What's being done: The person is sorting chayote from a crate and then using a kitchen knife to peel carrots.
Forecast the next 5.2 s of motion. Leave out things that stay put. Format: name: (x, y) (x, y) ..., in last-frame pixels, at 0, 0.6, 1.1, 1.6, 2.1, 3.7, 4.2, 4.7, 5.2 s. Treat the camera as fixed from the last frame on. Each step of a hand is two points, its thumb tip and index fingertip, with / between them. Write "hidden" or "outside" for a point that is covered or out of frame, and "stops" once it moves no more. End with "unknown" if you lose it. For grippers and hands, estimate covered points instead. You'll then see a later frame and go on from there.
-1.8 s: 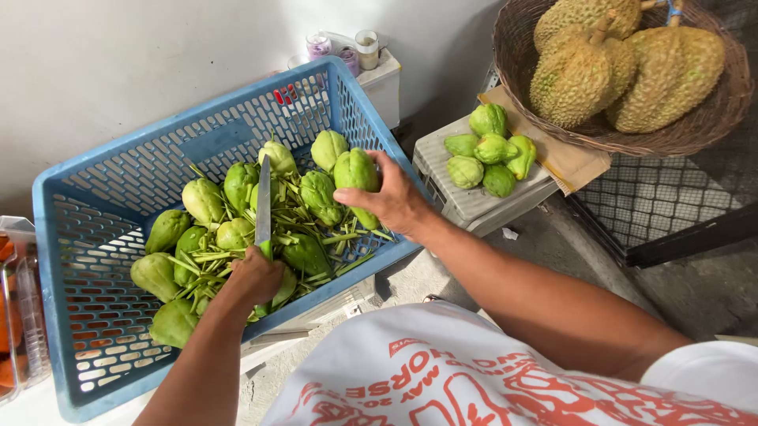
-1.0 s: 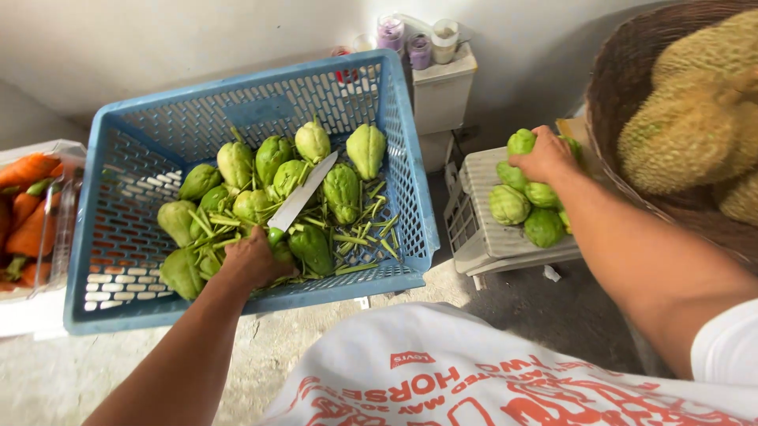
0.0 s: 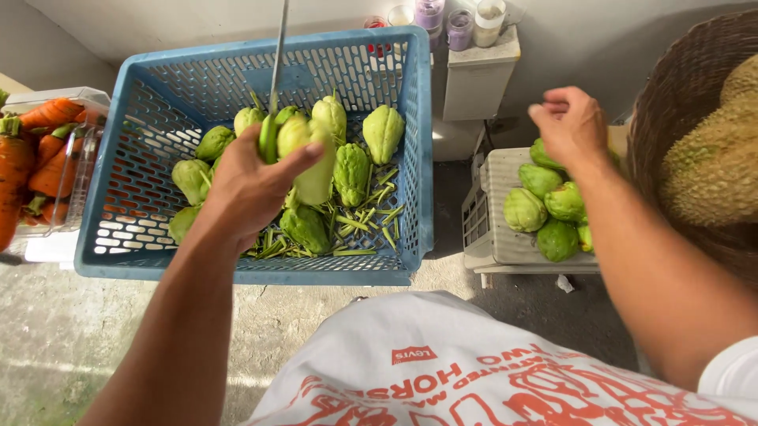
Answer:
green-handled kitchen knife: (275, 85) (392, 60) (306, 78) (304, 80) (323, 83) hidden hidden outside outside
small yellow-green chayote: (308, 156) (493, 134) (491, 153) (488, 153) hidden (517, 155) stops
wrinkled bright green chayote: (352, 174) (352, 174) (352, 174) (352, 174) (352, 174) (352, 174) (338, 180) (338, 180) (328, 199)
pale ridged chayote: (192, 180) (192, 180) (192, 180) (192, 180) (192, 180) (192, 180) (195, 178) (189, 181) (166, 171)
left hand: (322, 148)/(298, 135) (410, 109)/(410, 126) (327, 134)/(336, 147) (324, 138)/(332, 152) (319, 140)/(344, 152) (330, 170)/(337, 170) (205, 173)/(181, 173) (191, 186)/(179, 158) (184, 177)/(159, 147)
right hand: (533, 109)/(548, 96) (484, 153)/(500, 110) (505, 166)/(478, 135) (486, 170)/(478, 140) (461, 140)/(472, 110) outside (333, 168)/(353, 155) (328, 177)/(350, 141) (311, 188)/(347, 164)

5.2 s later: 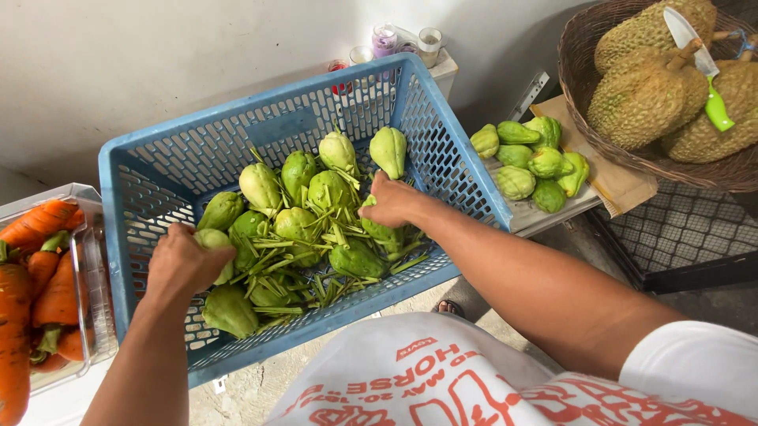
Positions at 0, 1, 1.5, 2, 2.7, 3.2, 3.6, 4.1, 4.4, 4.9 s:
wrinkled bright green chayote: (381, 222) (510, 133) (647, 125) (636, 173) (582, 139) stops
pale ridged chayote: (213, 252) (444, 163) (597, 130) (624, 121) (619, 120) (592, 131) (592, 134) (543, 136) (488, 154) (441, 196)
pear-shaped green chayote: (230, 310) (230, 310) (230, 310) (230, 310) (230, 310) (230, 310) (230, 310) (230, 310) (237, 310) (250, 309)
left hand: (231, 253)/(185, 232) (398, 130)/(413, 145) (528, 111)/(528, 125) (552, 106)/(555, 125) (561, 107)/(555, 122) (548, 114)/(534, 130) (552, 117)/(540, 133) (493, 127)/(495, 137) (332, 195)/(328, 192) (269, 312)/(242, 297)
right hand: (364, 216)/(383, 186) (535, 114)/(520, 113) (654, 119)/(653, 115) (650, 163)/(632, 169) (599, 132)/(586, 141) (600, 134)/(596, 139) (601, 149)/(603, 154) (521, 156)/(509, 123) (462, 177)/(451, 143) (427, 221)/(424, 185)

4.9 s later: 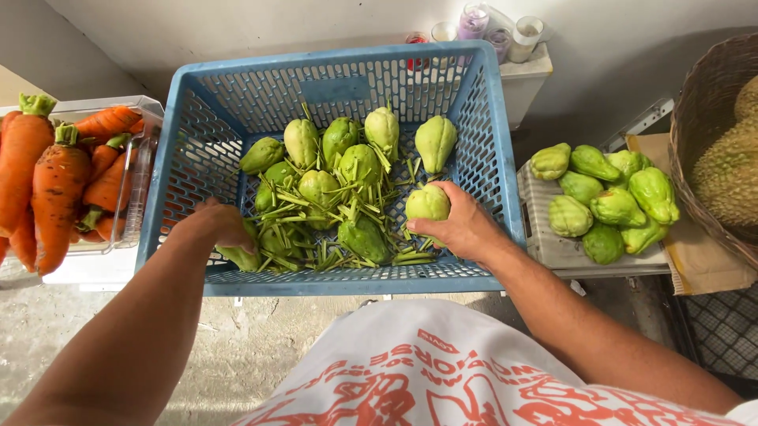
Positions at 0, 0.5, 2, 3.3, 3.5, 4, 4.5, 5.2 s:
pale ridged chayote: (428, 207) (445, 188) (633, 233) (570, 171) (585, 163) stops
pear-shaped green chayote: (240, 246) (239, 201) (649, 208) (559, 158) (592, 172) (673, 271) (684, 249) (683, 235)
left hand: (250, 255)/(235, 233) (265, 204)/(215, 179) (668, 198)/(633, 173) (558, 148)/(531, 132) (599, 161)/(567, 141) (661, 187)/(630, 180) (605, 186)/(581, 183) (449, 177)/(444, 183)
right hand: (410, 227)/(426, 191) (441, 189)/(439, 177) (685, 237)/(655, 224) (572, 181)/(609, 139) (653, 166)/(602, 157) (671, 272)/(658, 276) (669, 252)/(685, 269) (675, 179)/(667, 190)

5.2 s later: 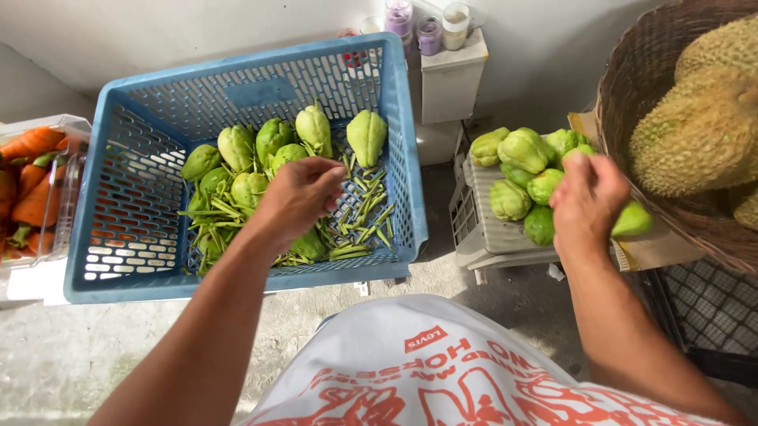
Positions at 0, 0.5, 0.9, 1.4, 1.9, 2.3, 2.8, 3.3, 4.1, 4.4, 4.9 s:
large speckled chayote: (250, 192) (250, 192) (236, 208) (205, 198) (111, 160) (167, 176) (32, 230) outside (149, 197) (329, 214) (550, 158)
dark green chayote: (307, 244) (307, 244) (271, 228) (283, 234) (234, 173) (161, 136) outside outside (51, 173) (327, 213) (623, 229)
left hand: (345, 169)/(349, 175) (262, 196)/(265, 172) (246, 219)/(228, 189) (194, 192)/(192, 182) (54, 144)/(109, 137) (136, 156)/(160, 153) outside/(34, 210) outside (71, 132)/(174, 156) (290, 157)/(352, 177) (567, 104)/(587, 140)
right hand: (571, 155)/(566, 168) (288, 231)/(306, 228) (270, 248)/(289, 202) (273, 236)/(306, 216) (239, 190)/(261, 190) (171, 143)/(200, 126) (5, 138)/(33, 109) outside (165, 150)/(206, 129) (392, 181)/(399, 156) (628, 210)/(610, 200)

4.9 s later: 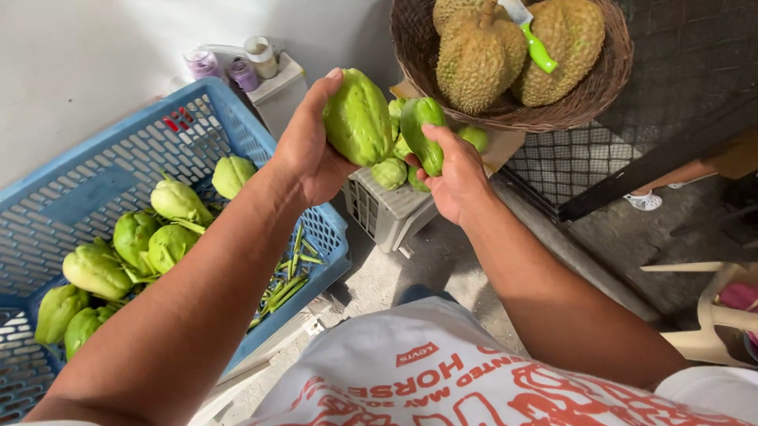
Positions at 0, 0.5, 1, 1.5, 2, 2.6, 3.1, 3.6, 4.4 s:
large speckled chayote: (356, 117) (353, 107) (341, 104) (346, 105) (393, 97) (532, 94) (518, 102) (507, 98) (502, 96)
dark green chayote: (423, 131) (400, 112) (390, 112) stops
long grooved green chayote: (86, 331) (86, 331) (86, 331) (86, 331) (86, 331) (86, 331) (86, 331) (86, 331) (109, 323)
large light green chayote: (173, 248) (173, 248) (173, 248) (173, 248) (173, 248) (173, 248) (173, 248) (173, 248) (191, 256)
left hand: (334, 73)/(372, 91) (342, 78)/(356, 88) (325, 78)/(340, 89) (333, 78)/(346, 93) (382, 73)/(376, 93) (418, 74)/(423, 95) (386, 90)/(393, 108) (331, 124)/(342, 136) (121, 320)/(77, 332)
right hand: (432, 122)/(422, 124) (397, 128)/(419, 87) (385, 126)/(405, 93) (386, 133)/(401, 87) (388, 103)/(386, 92) (516, 104)/(550, 99) (502, 114)/(536, 108) (489, 107)/(539, 98) (173, 263)/(189, 235)

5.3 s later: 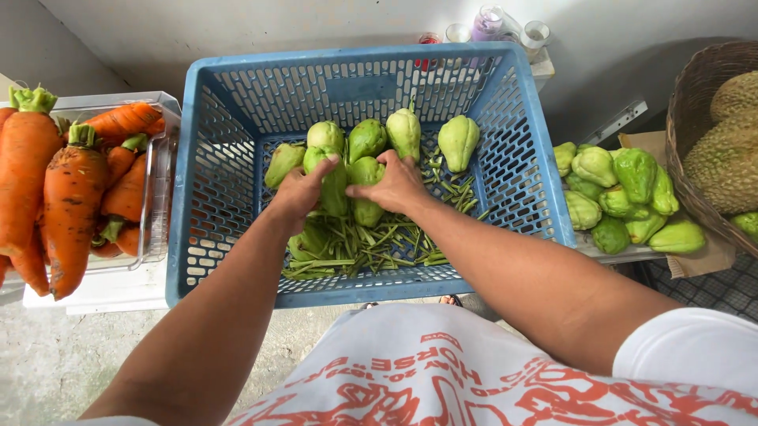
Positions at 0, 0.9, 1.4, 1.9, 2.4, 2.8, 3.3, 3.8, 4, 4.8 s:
long grooved green chayote: (326, 179) (371, 166) (691, 142) outside outside outside outside outside outside hidden
large light green chayote: (366, 189) (452, 152) (708, 177) outside outside outside outside outside outside hidden
left hand: (335, 159)/(320, 174) (370, 131)/(387, 163) (676, 100)/(673, 128) outside outside outside outside (745, 156)/(720, 162) (588, 154)/(574, 158) (339, 238)/(308, 238)
right hand: (353, 195)/(386, 157) (451, 125)/(447, 122) outside/(713, 151) outside outside outside outside outside outside (374, 216)/(367, 198)

